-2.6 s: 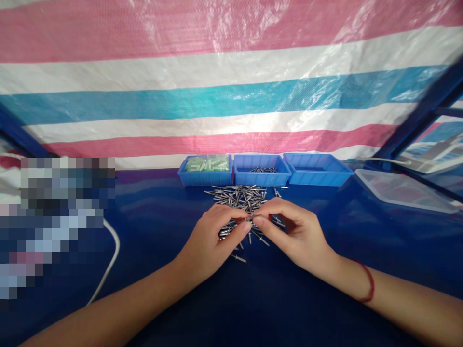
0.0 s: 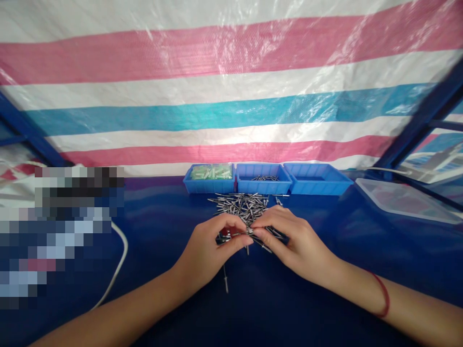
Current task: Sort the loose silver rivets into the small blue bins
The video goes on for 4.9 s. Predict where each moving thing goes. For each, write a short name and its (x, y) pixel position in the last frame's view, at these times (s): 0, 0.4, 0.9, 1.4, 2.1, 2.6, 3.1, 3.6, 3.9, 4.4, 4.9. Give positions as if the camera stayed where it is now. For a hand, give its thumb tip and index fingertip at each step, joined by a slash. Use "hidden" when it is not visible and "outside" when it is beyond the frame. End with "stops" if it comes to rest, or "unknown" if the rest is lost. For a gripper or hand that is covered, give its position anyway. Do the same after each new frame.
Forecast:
silver rivet: hidden hidden hidden hidden (213, 260) (249, 230) (253, 234) (250, 231) (273, 184) hidden hidden
left hand: (247, 236)/(246, 234) (245, 231)/(247, 231) (242, 229)/(245, 227) (242, 230)/(247, 228) (206, 269)/(198, 275) (247, 234)/(250, 241) (251, 240)/(253, 242) (245, 234)/(244, 236) (238, 228)/(239, 218) (235, 244)/(232, 237) (238, 249)/(236, 244)
right hand: (256, 233)/(251, 235) (255, 238)/(249, 239) (258, 231)/(254, 231) (264, 233)/(262, 233) (301, 178)/(299, 173) (255, 235)/(249, 231) (258, 236)/(254, 238) (256, 235)/(251, 237) (279, 194)/(275, 199) (304, 172)/(296, 185) (264, 218)/(272, 233)

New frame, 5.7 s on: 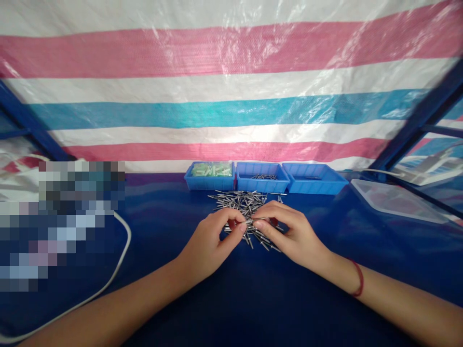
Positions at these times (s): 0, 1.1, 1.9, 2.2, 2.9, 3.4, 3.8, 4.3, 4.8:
silver rivet: (250, 222) (250, 223) (291, 173) hidden hidden hidden hidden hidden hidden
left hand: (242, 226)/(244, 228) (244, 226)/(247, 224) (227, 224)/(226, 223) (210, 240)/(204, 237) (227, 246)/(223, 239) (240, 241)/(242, 239) (242, 239)/(244, 240) (245, 228)/(249, 229) (246, 228)/(249, 223)
right hand: (256, 225)/(252, 224) (256, 225)/(253, 225) (291, 180)/(285, 185) (314, 170)/(305, 179) (280, 192)/(273, 210) (263, 216)/(273, 233) (256, 230)/(264, 241) (253, 233)/(252, 231) (253, 231)/(248, 231)

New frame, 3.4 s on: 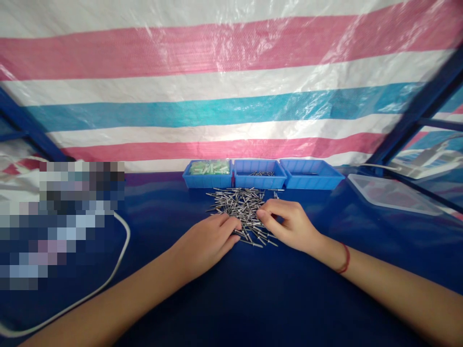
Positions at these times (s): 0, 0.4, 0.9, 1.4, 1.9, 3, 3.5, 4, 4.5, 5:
left hand: (237, 236)/(239, 235) (239, 235)/(241, 236) (242, 224)/(245, 225) (242, 223)/(245, 219) (246, 227)/(247, 229) (245, 237)/(247, 237) (242, 224)/(246, 226) (238, 217)/(239, 221) (246, 226)/(247, 224) (244, 225)/(245, 224)
right hand: (258, 212)/(269, 229) (253, 226)/(261, 236) (249, 228)/(248, 226) (249, 226)/(243, 227) (253, 224)/(245, 225) (303, 167)/(295, 175) (252, 226)/(250, 223) (254, 221)/(250, 218) stops

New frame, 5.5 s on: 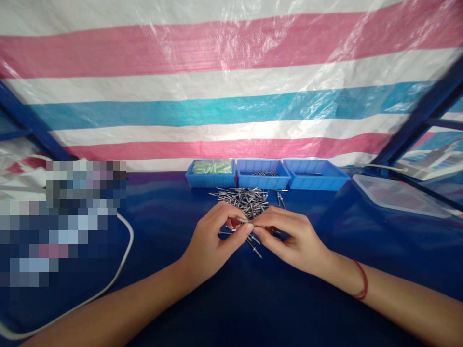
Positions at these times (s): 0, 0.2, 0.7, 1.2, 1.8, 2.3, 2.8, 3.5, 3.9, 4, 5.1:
silver rivet: (247, 223) (247, 223) (306, 163) hidden hidden hidden hidden hidden hidden hidden hidden
left hand: (246, 224)/(245, 225) (247, 226)/(242, 227) (246, 240)/(252, 238) (250, 244)/(251, 243) (249, 242)/(248, 243) (246, 239)/(243, 237) (245, 216)/(246, 225) (252, 227)/(254, 228) (250, 226)/(249, 228) (249, 225)/(248, 226) (232, 242)/(220, 241)
right hand: (257, 231)/(251, 231) (255, 234)/(250, 236) (303, 169)/(298, 174) (288, 178)/(280, 186) (273, 190)/(267, 203) (261, 210)/(260, 222) (250, 232)/(250, 229) (261, 221)/(260, 227) (260, 223)/(259, 225) (260, 222)/(258, 224) (310, 165)/(302, 177)

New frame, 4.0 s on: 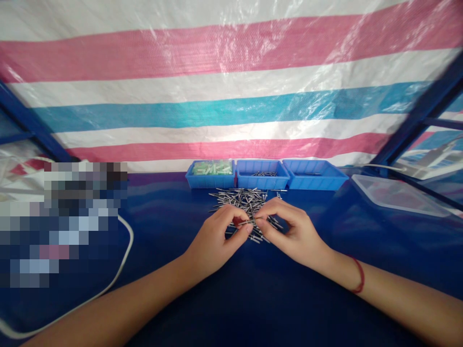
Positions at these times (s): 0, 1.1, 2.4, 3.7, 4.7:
silver rivet: hidden hidden hidden (230, 224) (248, 221)
left hand: (248, 224)/(247, 226) (232, 241)/(219, 240) (248, 233)/(248, 233) (229, 226)/(227, 227) (243, 223)/(242, 229)
right hand: (258, 222)/(257, 223) (308, 164)/(300, 177) (257, 225)/(255, 225) (309, 167)/(300, 171) (256, 220)/(252, 219)

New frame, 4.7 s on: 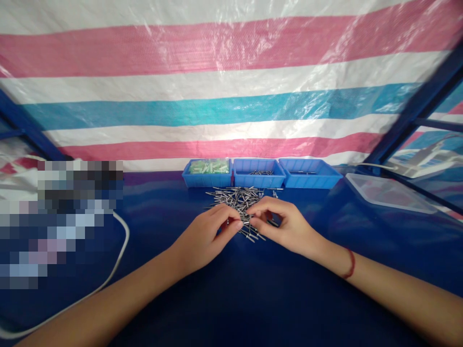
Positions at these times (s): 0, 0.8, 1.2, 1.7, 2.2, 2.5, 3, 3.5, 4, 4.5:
silver rivet: (245, 219) (246, 223) (243, 221) (298, 165) hidden hidden hidden hidden hidden hidden
left hand: (239, 222)/(238, 227) (243, 228)/(245, 229) (239, 223)/(240, 223) (238, 226)/(244, 222) (243, 233)/(246, 236) (242, 232)/(243, 232) (240, 223)/(242, 226) (244, 224)/(246, 226) (241, 220)/(245, 221) (238, 218)/(240, 219)
right hand: (252, 218)/(249, 217) (252, 225)/(251, 228) (249, 225)/(244, 227) (293, 170)/(290, 173) (283, 176)/(275, 190) (263, 198)/(261, 213) (249, 230)/(249, 232) (248, 231)/(247, 233) (249, 225)/(252, 229) (253, 220)/(252, 223)

